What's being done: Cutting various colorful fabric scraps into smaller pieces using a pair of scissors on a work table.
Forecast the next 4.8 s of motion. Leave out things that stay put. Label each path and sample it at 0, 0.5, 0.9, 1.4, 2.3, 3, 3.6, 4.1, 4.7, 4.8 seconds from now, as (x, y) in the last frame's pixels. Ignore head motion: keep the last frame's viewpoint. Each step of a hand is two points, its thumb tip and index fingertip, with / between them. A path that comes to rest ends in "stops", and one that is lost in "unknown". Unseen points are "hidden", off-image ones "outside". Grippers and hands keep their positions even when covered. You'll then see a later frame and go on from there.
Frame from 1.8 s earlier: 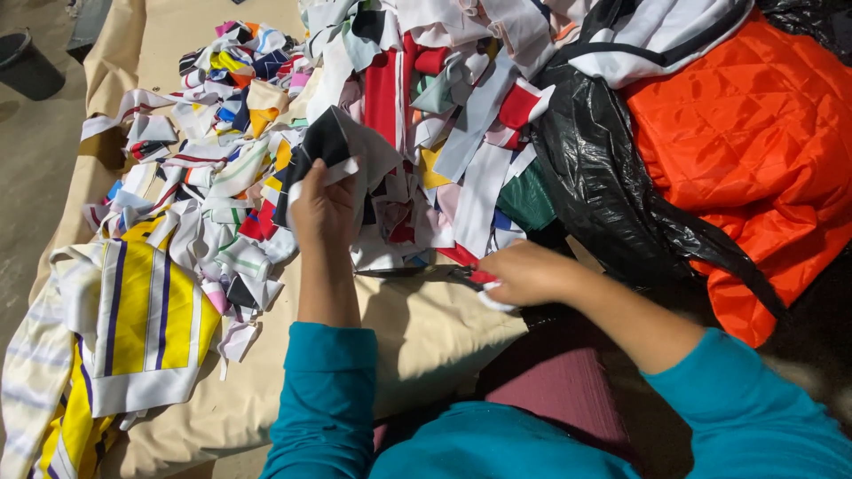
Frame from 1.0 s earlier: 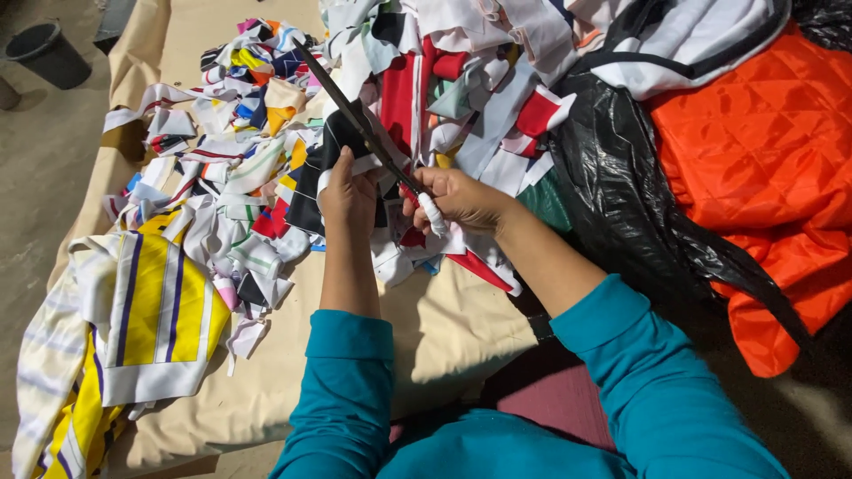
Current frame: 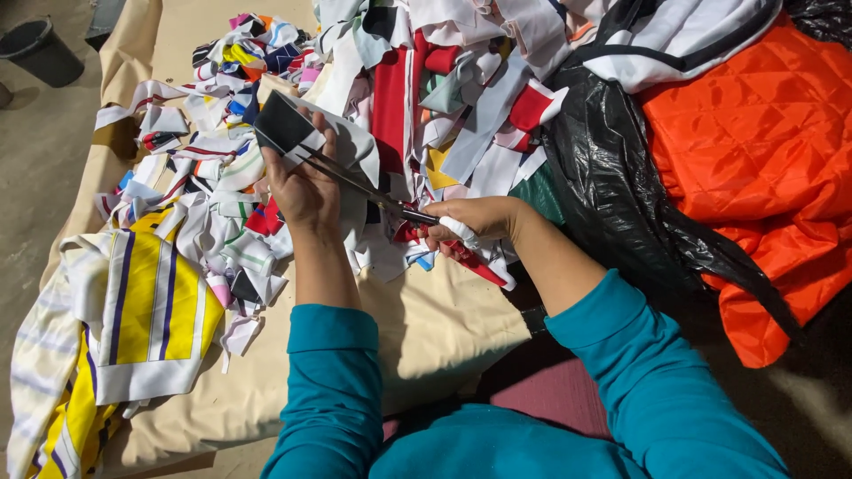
large scissors with red and white wrapped handles: (383, 202) (382, 206) (374, 206) (376, 195) (373, 198) (370, 193) (387, 186) (397, 181) (400, 187) (400, 187)
black fabric scrap with white pinstripes and trim: (296, 136) (299, 137) (308, 153) (318, 160) (314, 159) (316, 157) (318, 161) stops
left hand: (265, 144)/(287, 114) (264, 148)/(283, 117) (289, 149)/(312, 124) (304, 156)/(331, 144) (301, 143)/(332, 151) (301, 143)/(326, 151) (322, 143)/(351, 156) (355, 129)/(376, 136) (345, 132)/(369, 138) (347, 130)/(372, 136)
right hand: (425, 234)/(422, 240) (422, 236)/(426, 245) (406, 234)/(409, 248) (397, 223)/(402, 237) (393, 239)/(406, 247) (389, 238)/(407, 242) (408, 234)/(423, 239) stops

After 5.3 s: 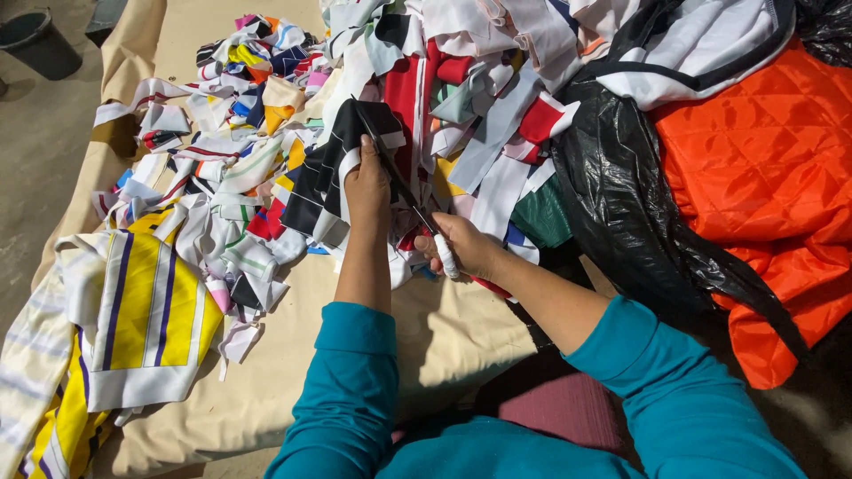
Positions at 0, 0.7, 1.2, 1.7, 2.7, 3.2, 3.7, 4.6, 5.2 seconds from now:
large scissors with red and white wrapped handles: (405, 190) (406, 195) (417, 199) (407, 188) (428, 181) (407, 151) (423, 164) (432, 206) (414, 181)
black fabric scrap with white pinstripes and trim: (333, 161) (337, 162) (337, 166) (336, 158) (345, 171) (332, 153) (336, 154) (353, 163) (337, 159)
left hand: (362, 142)/(382, 146) (375, 141)/(394, 149) (379, 136)/(399, 143) (365, 129)/(382, 138) (398, 144)/(411, 153) (375, 113)/(393, 123) (367, 119)/(381, 135) (403, 140)/(422, 158) (367, 136)/(391, 149)
right hand: (410, 243)/(425, 245) (404, 248)/(421, 250) (415, 247)/(429, 254) (408, 224)/(419, 242) (425, 215)/(446, 224) (423, 187)/(427, 190) (432, 211)/(453, 223) (438, 233)/(441, 265) (420, 212)/(426, 235)

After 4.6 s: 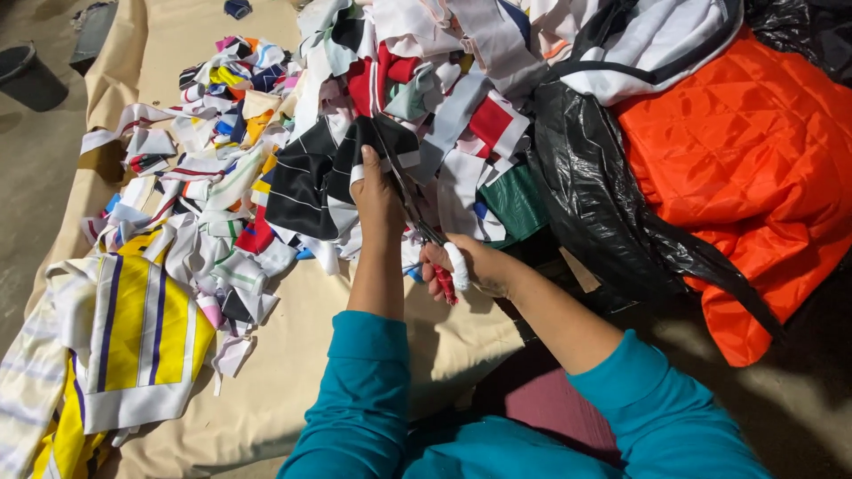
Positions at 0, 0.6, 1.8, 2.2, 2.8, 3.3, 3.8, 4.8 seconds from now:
large scissors with red and white wrapped handles: (411, 210) (392, 188) (387, 173) (394, 199) (407, 205) (409, 207) (411, 209) (400, 211)
black fabric scrap with white pinstripes and trim: (329, 173) (314, 171) (309, 158) (322, 172) (329, 168) (329, 172) (335, 173) (324, 173)
left hand: (376, 148)/(397, 164) (342, 146)/(367, 157) (332, 125)/(358, 138) (352, 140)/(373, 152) (362, 156)/(386, 167) (357, 154)/(381, 172) (378, 161)/(392, 162) (350, 151)/(367, 172)
right hand: (418, 237)/(424, 268) (400, 217)/(408, 240) (398, 212)/(402, 219) (394, 233)/(404, 247) (406, 244)/(421, 255) (409, 254)/(425, 260) (410, 247)/(423, 260) (403, 258)/(417, 266)

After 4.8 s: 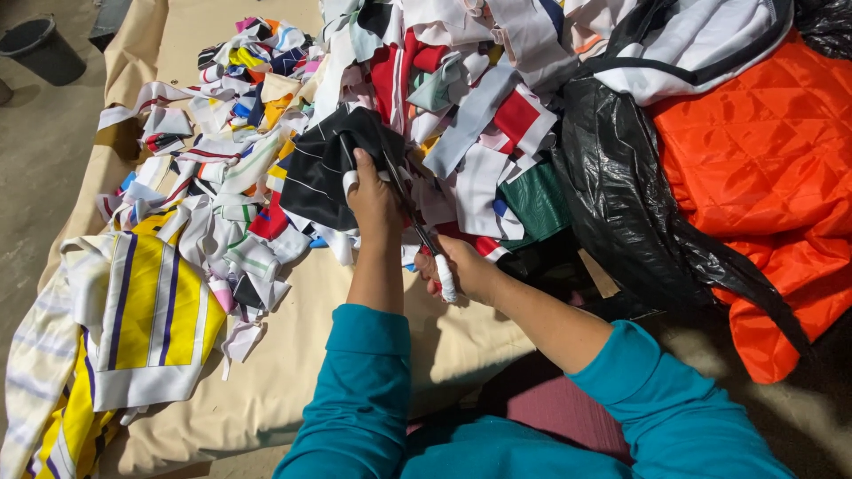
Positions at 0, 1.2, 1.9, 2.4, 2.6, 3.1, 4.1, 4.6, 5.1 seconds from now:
left hand: (360, 145)/(376, 166) (347, 141)/(361, 161) (376, 154)/(393, 174) (369, 153)/(389, 176) (361, 157)/(375, 179) (341, 136)/(337, 174) (362, 148)/(371, 161) (344, 148)/(357, 162) (363, 164)/(376, 168)
right hand: (407, 255)/(421, 264) (404, 257)/(420, 269) (407, 250)/(419, 262) (406, 248)/(421, 261) (405, 248)/(423, 263) (396, 268)/(412, 273) (404, 252)/(420, 263) (394, 267)/(412, 271) (402, 253)/(415, 264)

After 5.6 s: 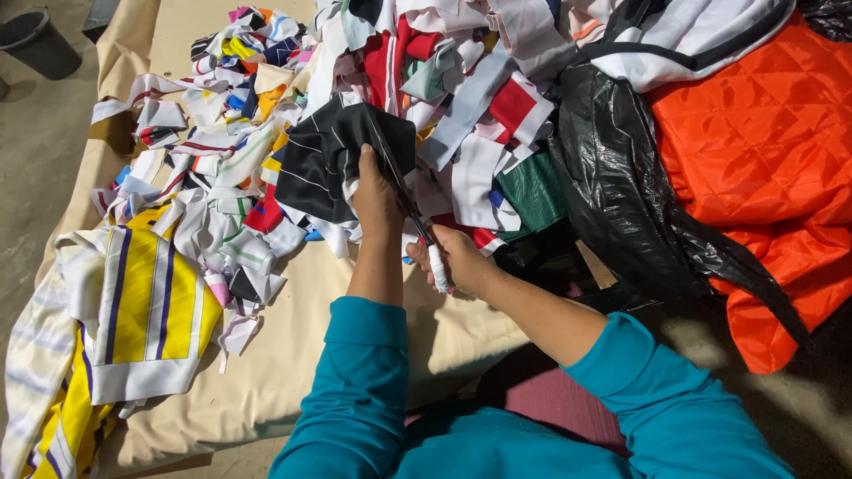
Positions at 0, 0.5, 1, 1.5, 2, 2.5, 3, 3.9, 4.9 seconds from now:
large scissors with red and white wrapped handles: (406, 200) (388, 211) (403, 207) (406, 202) (391, 209) (404, 202) (405, 202) (407, 202) (386, 210)
black fabric scrap with white pinstripes and trim: (337, 157) (323, 156) (336, 157) (336, 158) (324, 157) (336, 156) (336, 156) (338, 155) (316, 159)
left hand: (367, 150)/(372, 162) (327, 142)/(348, 140) (356, 142)/(377, 162) (361, 159)/(368, 157) (336, 140)/(355, 138) (354, 151)/(367, 163) (354, 147)/(362, 147) (365, 149)/(369, 154) (325, 148)/(351, 138)
right hand: (404, 244)/(418, 254) (395, 261)/(409, 267) (402, 248)/(411, 256) (403, 244)/(416, 254) (397, 258)/(410, 266) (400, 242)/(411, 254) (401, 248)/(415, 257) (399, 241)/(415, 253) (393, 262)/(410, 269)

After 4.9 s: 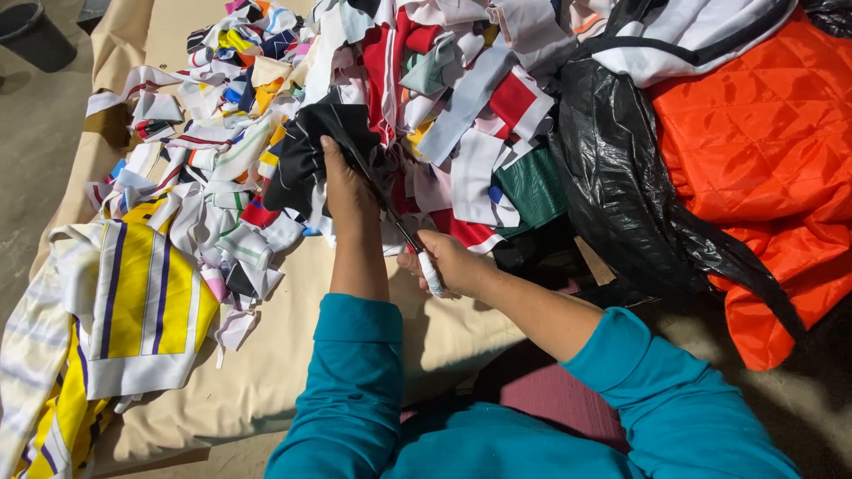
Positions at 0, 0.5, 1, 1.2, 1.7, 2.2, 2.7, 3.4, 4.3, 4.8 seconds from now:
large scissors with red and white wrapped handles: (386, 205) (400, 201) (401, 197) (402, 198) (388, 204) (405, 206) (406, 197) (410, 195) (396, 203) (409, 198)
black fabric scrap with white pinstripes and trim: (315, 153) (333, 151) (333, 150) (334, 151) (319, 151) (337, 151) (338, 151) (343, 148) (330, 149) (344, 148)
left hand: (325, 142)/(351, 132) (350, 139)/(361, 143) (355, 131)/(359, 132) (355, 138)/(362, 146) (322, 134)/(345, 119) (362, 133)/(388, 132) (370, 122)/(397, 123) (382, 110)/(392, 123) (338, 131)/(373, 112) (370, 136)/(401, 123)
right hand: (392, 257)/(409, 265) (397, 245)/(413, 253) (398, 240)/(413, 249) (399, 242)/(413, 251) (394, 258)/(410, 266) (396, 244)/(402, 253) (401, 238)/(413, 250) (403, 238)/(419, 250) (396, 249)/(406, 254) (402, 231)/(411, 245)

